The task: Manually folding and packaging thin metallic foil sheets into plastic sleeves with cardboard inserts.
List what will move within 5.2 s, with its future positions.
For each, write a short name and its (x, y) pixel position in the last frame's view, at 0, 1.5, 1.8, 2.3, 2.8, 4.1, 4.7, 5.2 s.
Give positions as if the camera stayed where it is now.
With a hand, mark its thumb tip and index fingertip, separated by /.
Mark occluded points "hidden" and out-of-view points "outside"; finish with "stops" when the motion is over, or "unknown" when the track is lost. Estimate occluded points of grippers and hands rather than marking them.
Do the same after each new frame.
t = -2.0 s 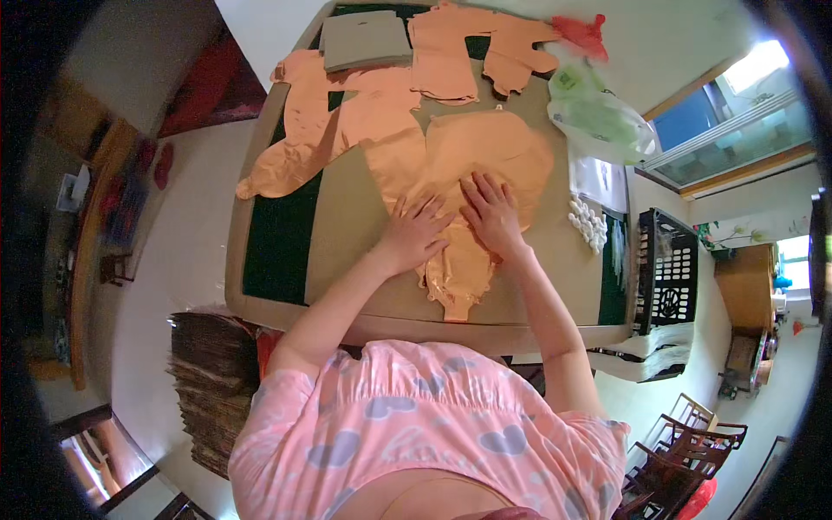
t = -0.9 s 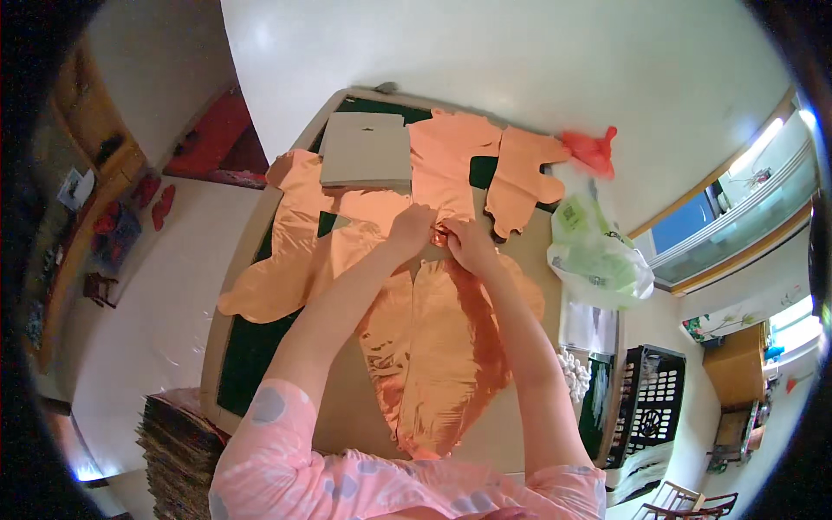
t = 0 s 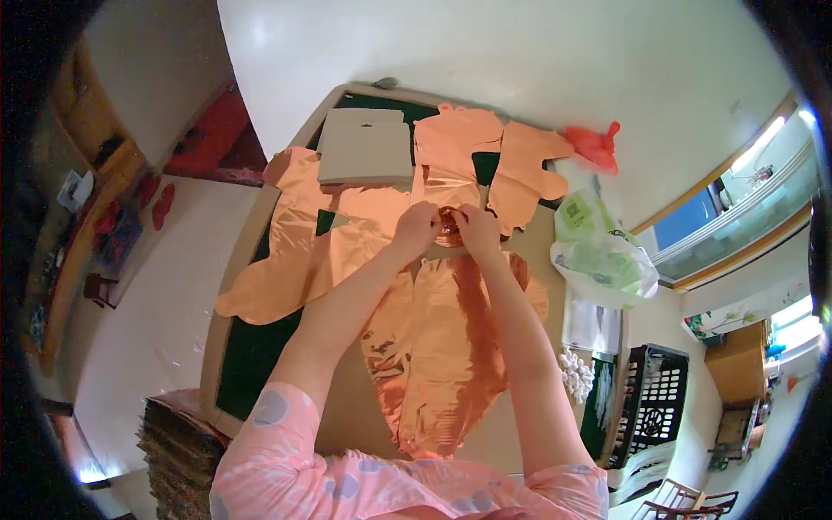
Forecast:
copper foil balloon sheet with side flaps: (449, 159) (479, 108) (488, 117) (486, 184) (521, 158) (449, 361) (447, 374) (448, 368)
left hand: (439, 225)/(434, 222) (436, 222)/(435, 199) (437, 168)/(416, 133) (464, 142)/(466, 137) (516, 169)/(502, 153) (389, 368)/(397, 346) (396, 370)/(400, 349) (437, 379)/(441, 353)
right hand: (453, 211)/(458, 212) (564, 81)/(560, 78) (573, 87)/(570, 77) (594, 91)/(588, 75) (529, 223)/(530, 191) (495, 361)/(496, 342) stops

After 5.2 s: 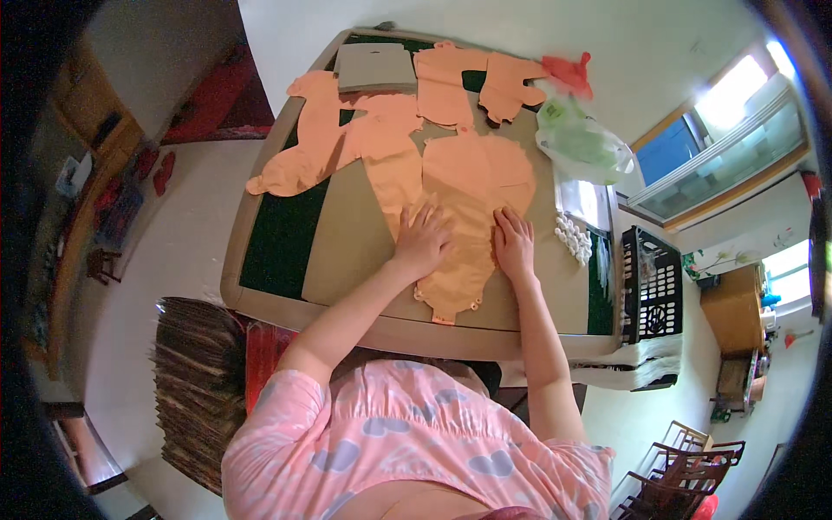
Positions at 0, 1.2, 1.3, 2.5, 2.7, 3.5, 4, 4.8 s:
left hand: (450, 243)/(451, 219) (436, 304)/(450, 289) (435, 305)/(451, 288) (438, 322)/(442, 318) (440, 316)/(441, 314) (435, 313)/(439, 305) (406, 255)/(407, 229) (422, 259)/(424, 239)
right hand: (498, 228)/(499, 213) (497, 229)/(498, 213) (498, 229)/(498, 213) (500, 228)/(499, 212) (500, 228)/(498, 211) (496, 226)/(502, 206) (510, 226)/(516, 206) (502, 236)/(505, 220)

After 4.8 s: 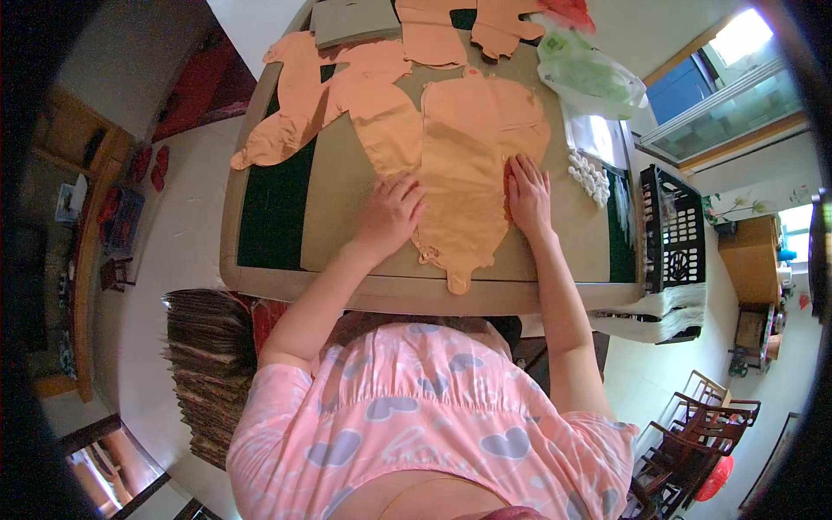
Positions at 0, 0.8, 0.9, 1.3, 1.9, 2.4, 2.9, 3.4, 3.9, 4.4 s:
left hand: (425, 210)/(425, 189) (414, 199)/(419, 184) (413, 208)/(417, 193) (420, 264)/(424, 240) (420, 268)/(428, 247) (420, 193)/(423, 169) (464, 163)/(466, 138) (465, 160)/(463, 137) (466, 180)/(465, 155) (463, 178)/(462, 157)
right hand: (511, 178)/(513, 161) (510, 179)/(514, 157) (516, 181)/(518, 157) (518, 272)/(503, 249) (514, 275)/(492, 252) (523, 209)/(513, 181) (502, 182)/(500, 163) (504, 180)/(504, 162) (519, 167)/(525, 164) (491, 182)/(490, 158)

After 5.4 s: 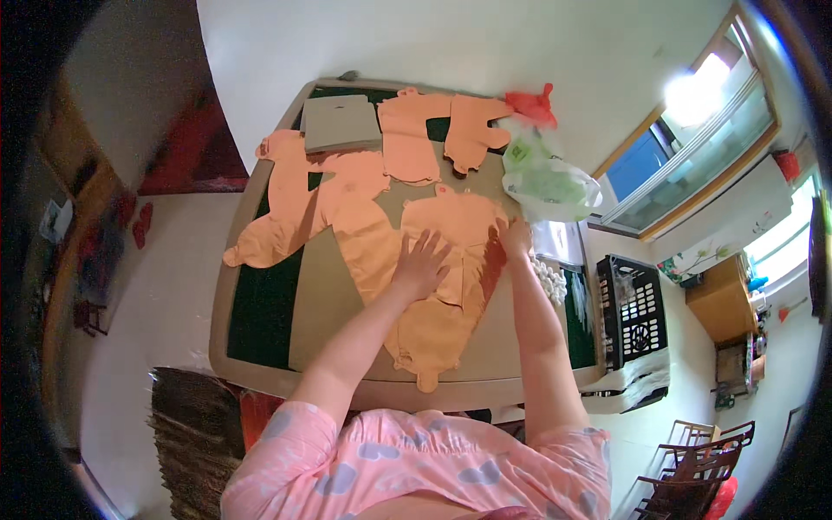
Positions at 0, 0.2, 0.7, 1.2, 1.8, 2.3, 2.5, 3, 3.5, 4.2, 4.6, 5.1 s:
copper foil balloon sheet with side flaps: (445, 279) (448, 278) (425, 306) (447, 291) (442, 296) (437, 300) (431, 298) (437, 298) (438, 297) (435, 307) (427, 305) (434, 314)
right hand: (503, 220)/(515, 219) (508, 214)/(517, 213) (421, 203)/(423, 195) (488, 214)/(496, 219) (470, 249)/(468, 231) (454, 262)/(458, 235) (444, 266)/(449, 234) (451, 256)/(455, 235) (497, 254)/(506, 254) (451, 268)/(454, 244) (443, 269)/(447, 247) (453, 268)/(452, 250)

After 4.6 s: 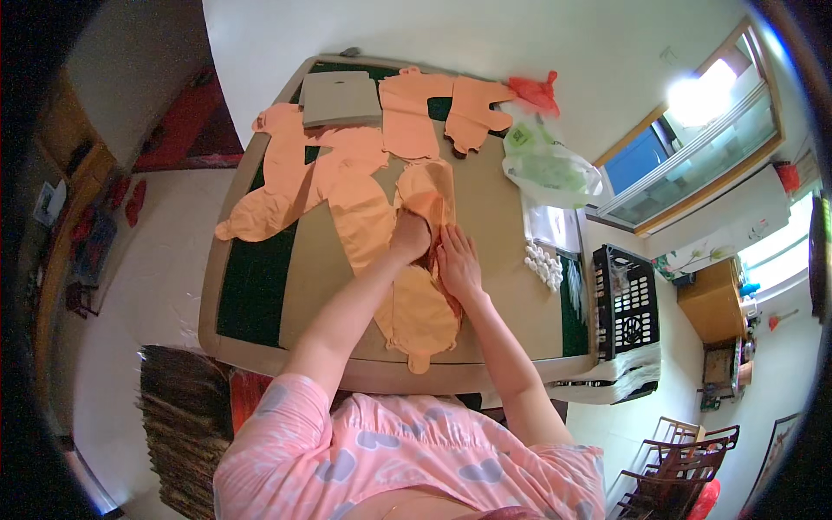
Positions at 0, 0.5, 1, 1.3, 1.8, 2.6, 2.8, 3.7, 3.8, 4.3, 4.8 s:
copper foil balloon sheet with side flaps: (422, 286) (429, 296) (426, 300) (426, 297) (421, 294) (408, 277) (411, 279) (430, 288) (428, 288) stops
V-shaped copper foil balloon sheet: (365, 229) (373, 234) (372, 240) (372, 235) (368, 229) (369, 241) (379, 240) (426, 206) (427, 215) (429, 215) (430, 222)
left hand: (430, 217)/(427, 198) (435, 251)/(439, 231) (433, 247)/(435, 228) (428, 250)/(435, 228) (418, 233)/(414, 210) (355, 208)/(339, 204) (379, 197)/(359, 186) (439, 218)/(435, 196) (426, 221)/(418, 197) (429, 239)/(419, 212) (432, 241)/(422, 214)
right hand: (440, 250)/(445, 228) (450, 250)/(450, 232) (484, 332)/(461, 313) (478, 317)/(464, 300) (447, 242)/(450, 225) (446, 240)/(447, 223) (449, 240)/(448, 223) (447, 242)/(448, 224) (447, 242)/(448, 224) (447, 240)/(450, 224) (449, 252)/(446, 232)

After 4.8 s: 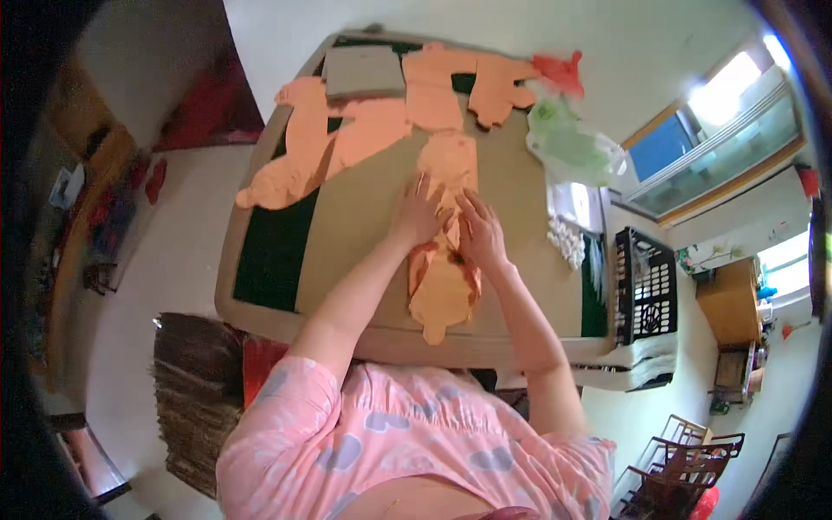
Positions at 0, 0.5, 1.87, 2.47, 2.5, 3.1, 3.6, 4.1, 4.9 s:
V-shaped copper foil balloon sheet: (449, 188) (454, 210) (454, 214) (456, 213) (455, 213) (456, 214) (457, 214) (456, 211) (441, 208)
right hand: (468, 221)/(465, 201) (453, 330)/(441, 307) (471, 319)/(463, 309) (453, 318)/(444, 293) (453, 316)/(443, 291) (445, 315)/(441, 300) (442, 323)/(439, 310) (440, 332)/(435, 318) (456, 199)/(457, 184)

